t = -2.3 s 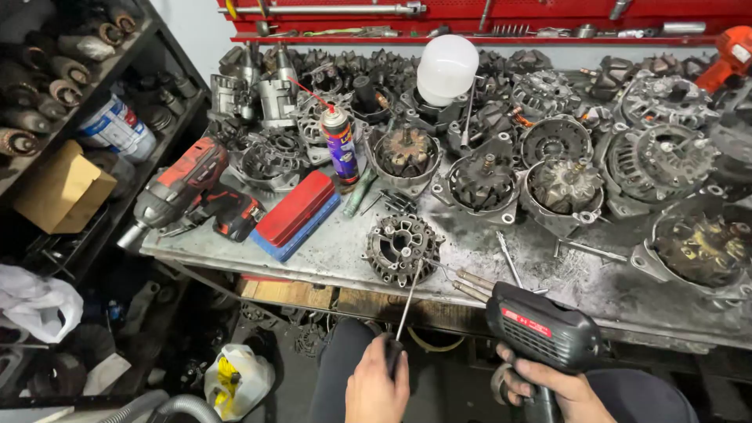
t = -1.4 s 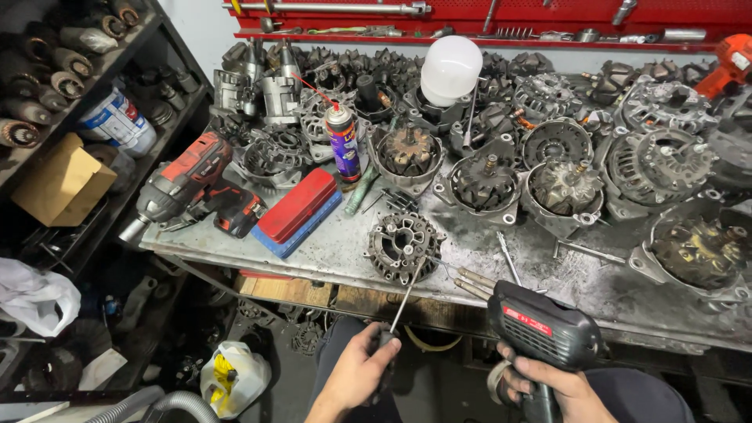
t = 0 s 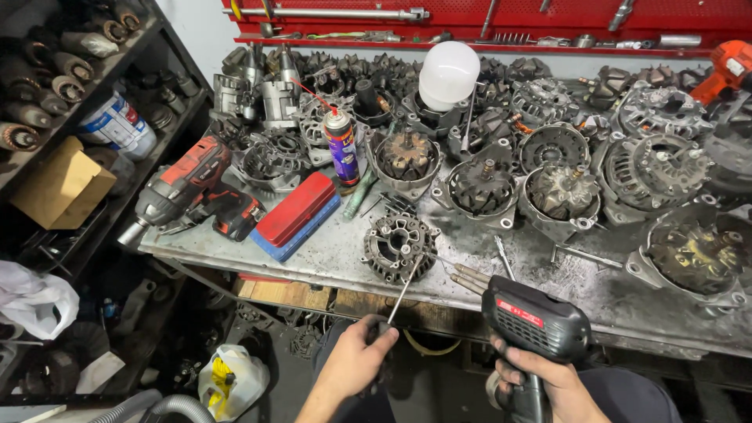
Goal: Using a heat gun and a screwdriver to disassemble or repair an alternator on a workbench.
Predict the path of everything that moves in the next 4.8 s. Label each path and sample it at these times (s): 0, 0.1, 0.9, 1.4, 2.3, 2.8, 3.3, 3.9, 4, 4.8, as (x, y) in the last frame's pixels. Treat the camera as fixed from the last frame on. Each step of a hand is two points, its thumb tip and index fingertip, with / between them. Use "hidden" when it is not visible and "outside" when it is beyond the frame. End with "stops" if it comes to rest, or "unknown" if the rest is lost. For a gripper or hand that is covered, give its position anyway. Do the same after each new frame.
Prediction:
black-handled screwdriver: (389, 322) (388, 323) (389, 315) (384, 316) (361, 310) (370, 324) (370, 328) (370, 320) (374, 324) (377, 325)
left hand: (390, 336)/(389, 330) (391, 338)/(386, 332) (387, 344)/(375, 316) (382, 338)/(378, 320) (355, 320)/(362, 316) (369, 342)/(359, 325) (370, 345)/(370, 338) (367, 329)/(370, 331) (373, 333)/(380, 333) (377, 337)/(380, 345)
right hand: (511, 360)/(497, 338) (514, 361)/(498, 336) (514, 360)/(498, 341) (518, 361)/(501, 327) (518, 368)/(500, 334) (517, 377)/(501, 352) (516, 372)/(499, 340) (518, 371)/(500, 328) (517, 372)/(503, 317) (519, 372)/(500, 334)

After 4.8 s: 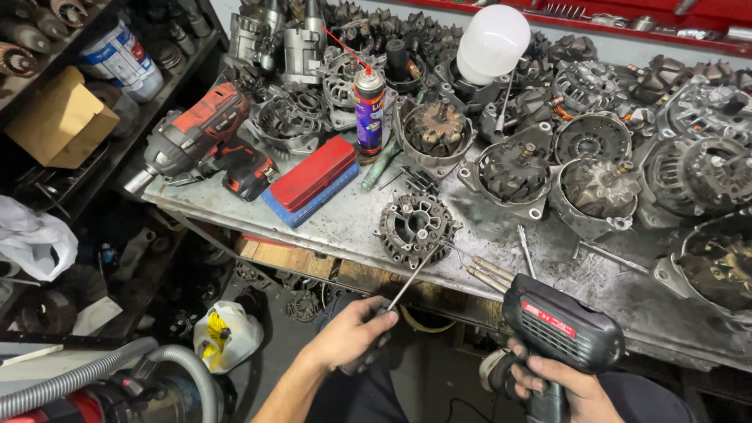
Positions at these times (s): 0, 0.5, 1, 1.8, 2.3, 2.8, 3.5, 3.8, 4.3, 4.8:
left hand: (391, 318)/(393, 326) (392, 305)/(393, 311) (398, 322)/(392, 312) (396, 315)/(401, 317) (394, 320)/(395, 304) (392, 323)/(383, 300) (394, 312)/(400, 318) (396, 311)/(395, 303) (395, 319)/(395, 308) (392, 323)/(389, 311)

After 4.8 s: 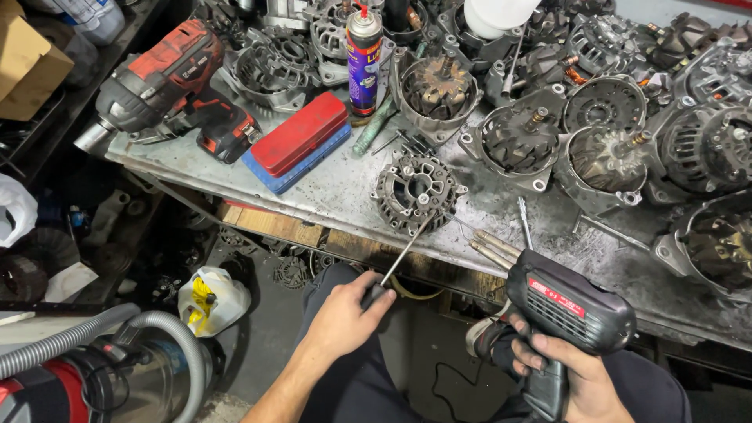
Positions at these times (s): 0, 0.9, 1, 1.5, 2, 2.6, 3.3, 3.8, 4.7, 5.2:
black-handled screwdriver: (383, 281) (382, 281) (382, 282) (377, 269) (390, 285) (403, 275) (400, 279) (396, 268) (418, 288) (397, 278)
black soldering gun: (569, 304) (570, 304) (571, 304) (577, 304) (576, 305) (587, 306) stops
left hand: (387, 300)/(383, 287) (384, 306)/(383, 289) (384, 307)/(383, 290) (369, 291)/(371, 278) (383, 313)/(381, 296) (399, 302)/(396, 277) (396, 306)/(393, 284) (399, 296)/(392, 278) (423, 311)/(417, 295) (399, 308)/(393, 289)
right hand: (538, 346)/(525, 295) (540, 348)/(527, 294) (541, 347)/(525, 298) (544, 350)/(531, 293) (545, 349)/(532, 294) (555, 350)/(534, 303) (558, 348)/(533, 311) (559, 346)/(534, 295) stops

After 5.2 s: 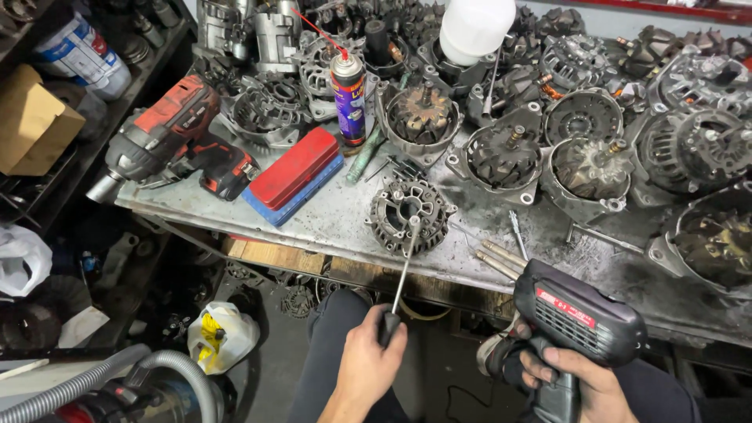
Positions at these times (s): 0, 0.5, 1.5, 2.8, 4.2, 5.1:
black-handled screwdriver: (396, 302) (388, 302) (344, 201) (370, 177) (399, 160) (362, 162)
left hand: (399, 332)/(393, 313) (384, 331)/(380, 304) (292, 197)/(290, 162) (310, 148)/(346, 139) (360, 126)/(388, 125) (333, 131)/(355, 137)
right hand: (552, 361)/(528, 312) (537, 361)/(524, 309) (548, 352)/(532, 306) (558, 347)/(537, 295) (557, 345)/(539, 286) (558, 346)/(541, 295)

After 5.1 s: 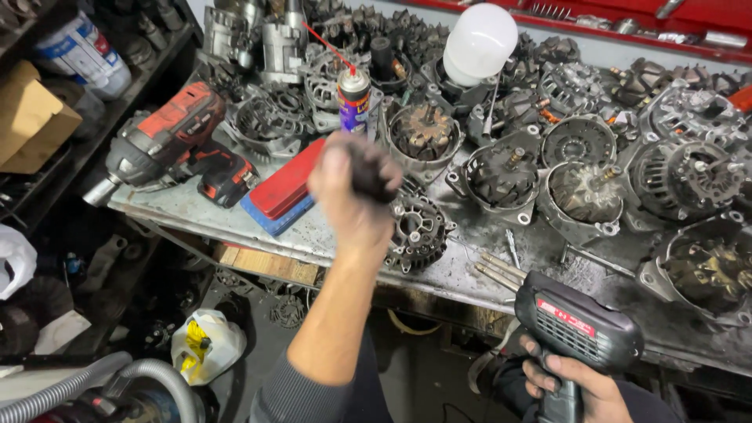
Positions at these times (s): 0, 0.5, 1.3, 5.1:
black-handled screwdriver: (370, 182) (347, 312) (342, 264) (395, 322)
black soldering gun: (577, 324) (566, 326) (557, 322) (562, 367)
left hand: (343, 151)/(363, 158) (257, 295)/(285, 286) (382, 304)/(349, 280) (386, 354)/(378, 330)
right hand: (553, 368)/(537, 316) (538, 365)/(525, 335) (524, 359)/(509, 339) (535, 420)/(526, 351)

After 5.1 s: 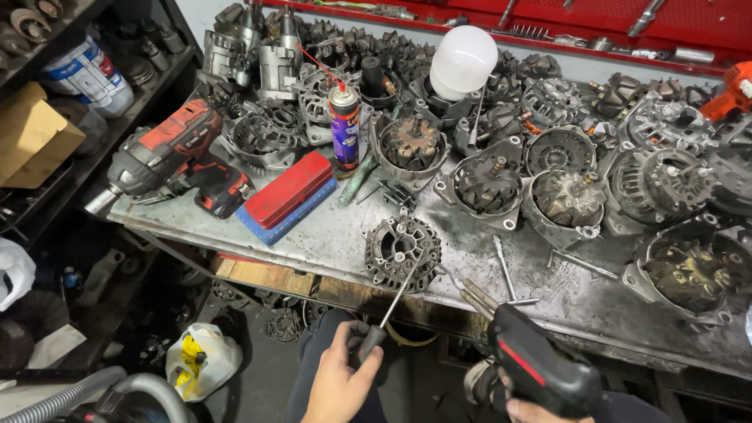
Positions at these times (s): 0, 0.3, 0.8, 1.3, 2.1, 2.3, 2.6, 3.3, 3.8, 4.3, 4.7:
black soldering gun: (544, 362) (552, 354) (556, 353) (555, 348) (552, 350) (549, 348) (552, 344) (557, 343) stops
left hand: (376, 353)/(368, 331) (375, 356)/(367, 333) (372, 362)/(366, 337) (366, 361)/(362, 336) (378, 363)/(366, 332) (381, 362)/(372, 332) (391, 367)/(382, 336) (389, 358)/(391, 337) (390, 364)/(382, 338) stops
right hand: (521, 415)/(510, 348) (525, 407)/(513, 347) (528, 403)/(516, 374) (534, 396)/(518, 374) (524, 400)/(510, 364) (524, 396)/(510, 362) (529, 393)/(512, 360) (532, 394)/(518, 358) (532, 393)/(518, 356) (534, 396)/(518, 350) (533, 399)/(519, 345)

